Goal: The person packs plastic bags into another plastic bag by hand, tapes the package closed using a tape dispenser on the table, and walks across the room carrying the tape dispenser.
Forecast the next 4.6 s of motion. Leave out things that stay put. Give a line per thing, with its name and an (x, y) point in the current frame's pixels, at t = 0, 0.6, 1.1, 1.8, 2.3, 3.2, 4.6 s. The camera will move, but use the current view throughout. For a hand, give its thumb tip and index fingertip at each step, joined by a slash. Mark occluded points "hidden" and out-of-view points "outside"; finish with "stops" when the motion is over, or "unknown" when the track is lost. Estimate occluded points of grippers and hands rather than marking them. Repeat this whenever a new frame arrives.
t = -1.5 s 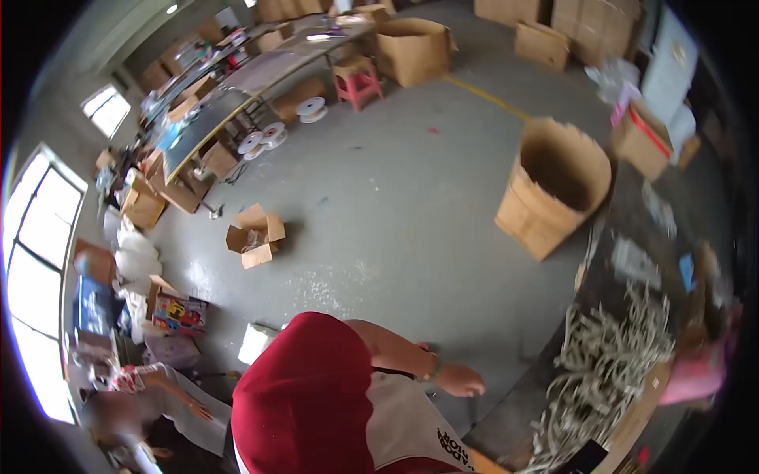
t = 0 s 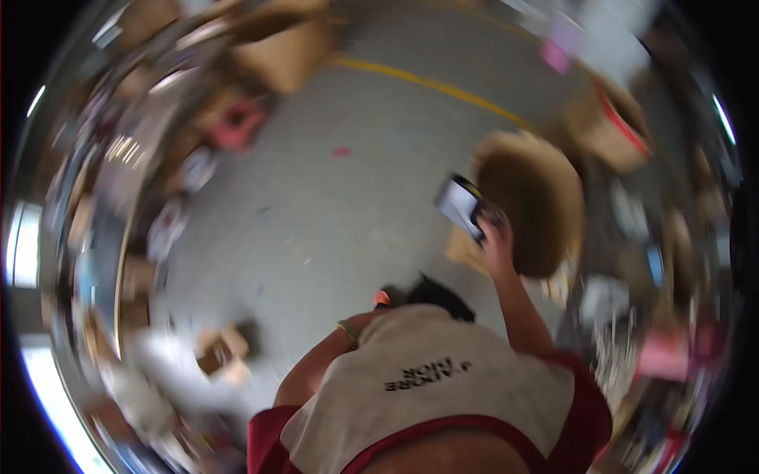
black tape dispenser: (464, 207) (497, 60) (527, 29) (583, 21) (631, 69) (676, 119) (717, 197)
left hand: (397, 318)/(403, 319) (439, 89)/(443, 99) (478, 20)/(478, 25) (567, 11)/(565, 13) (606, 44)/(604, 46) (668, 94)/(665, 96) (714, 178)/(713, 179)
right hand: (482, 222)/(484, 213) (504, 64)/(507, 69) (529, 24)/(531, 29) (585, 21)/(586, 25) (631, 62)/(632, 66) (677, 115)/(677, 117) (719, 194)/(719, 196)

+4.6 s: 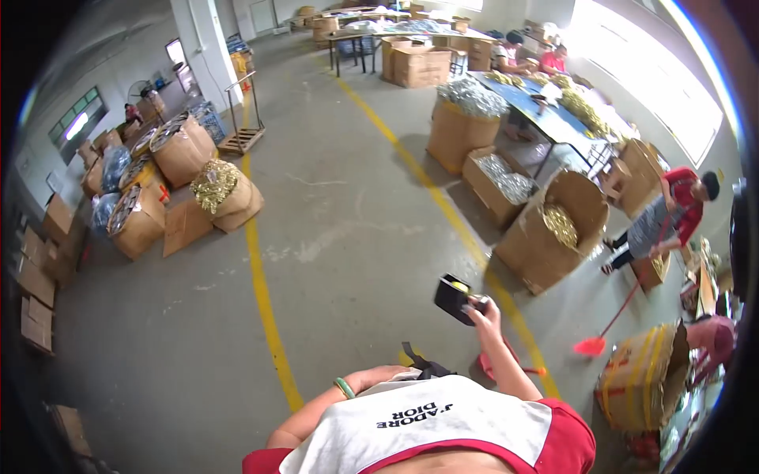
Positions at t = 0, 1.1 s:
black tape dispenser: (458, 300) (376, 84)
left hand: (411, 375)/(419, 377) (351, 101)/(356, 107)
right hand: (467, 310)/(472, 302) (378, 84)/(381, 84)

